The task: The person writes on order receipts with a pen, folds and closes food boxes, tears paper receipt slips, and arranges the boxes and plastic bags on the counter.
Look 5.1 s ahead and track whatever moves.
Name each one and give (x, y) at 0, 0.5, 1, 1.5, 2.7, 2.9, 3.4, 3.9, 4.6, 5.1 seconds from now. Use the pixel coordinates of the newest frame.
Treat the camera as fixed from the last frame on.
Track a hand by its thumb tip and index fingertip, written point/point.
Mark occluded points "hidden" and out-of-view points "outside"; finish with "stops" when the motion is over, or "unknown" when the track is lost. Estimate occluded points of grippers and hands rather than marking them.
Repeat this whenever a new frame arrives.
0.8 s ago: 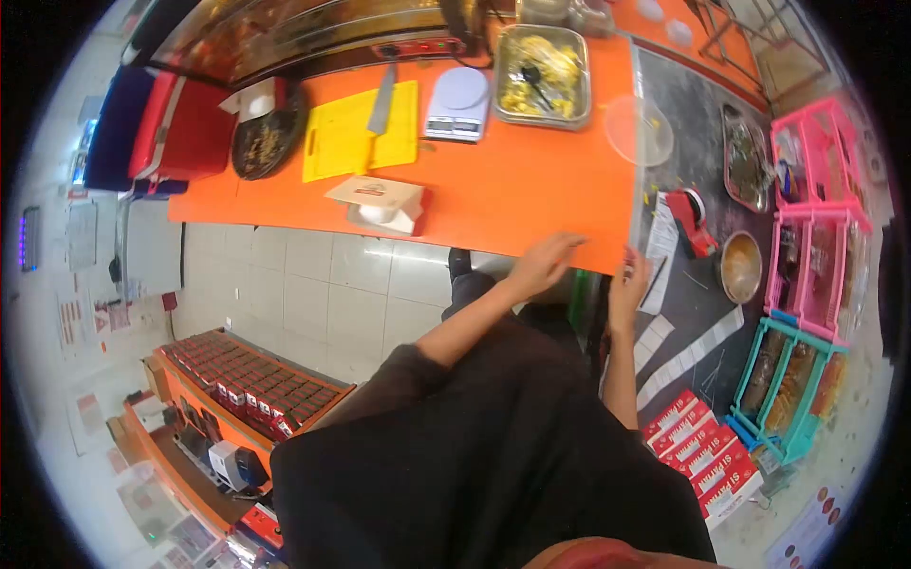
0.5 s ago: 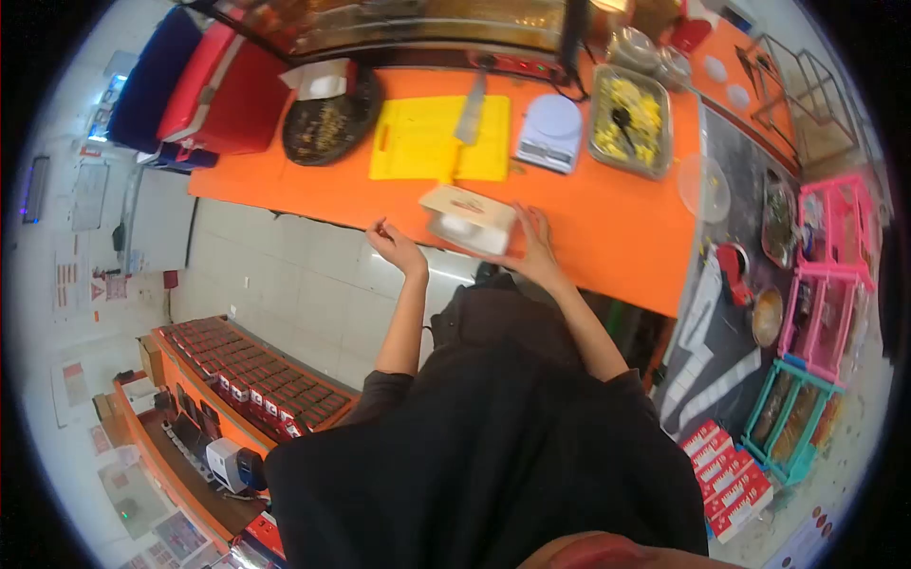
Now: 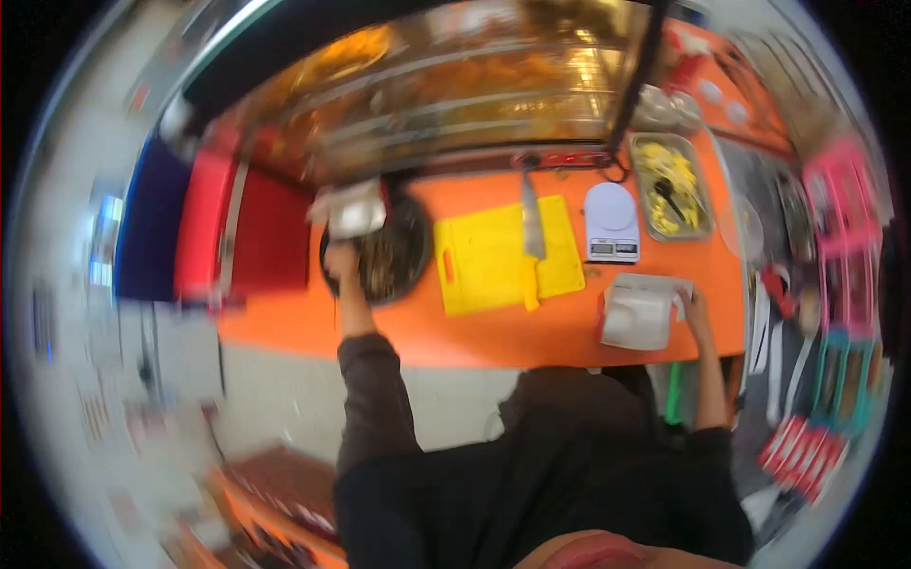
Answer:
cream paper food box with red logo: (642, 312) (656, 304) (656, 319) (667, 327) (686, 325) stops
open paper food box with wrapped rice: (352, 211) (362, 214) (405, 223) (669, 275) (686, 278) stops
left hand: (351, 241)/(341, 244) (337, 218)/(328, 215) (366, 236)/(354, 217) (627, 270)/(620, 261) (695, 276)/(684, 275) (610, 387)/(616, 377) (645, 400)/(660, 384) (713, 399)/(716, 387) (736, 388)/(731, 383) (822, 446)/(825, 441)
right hand: (674, 287)/(674, 280) (679, 318)/(689, 318) (676, 336)/(676, 328) (681, 328)/(682, 320) (725, 345)/(729, 340) (673, 410)/(665, 406) (698, 418)/(691, 412) (740, 492)/(730, 488) (797, 480)/(792, 479) (808, 518)/(819, 499)

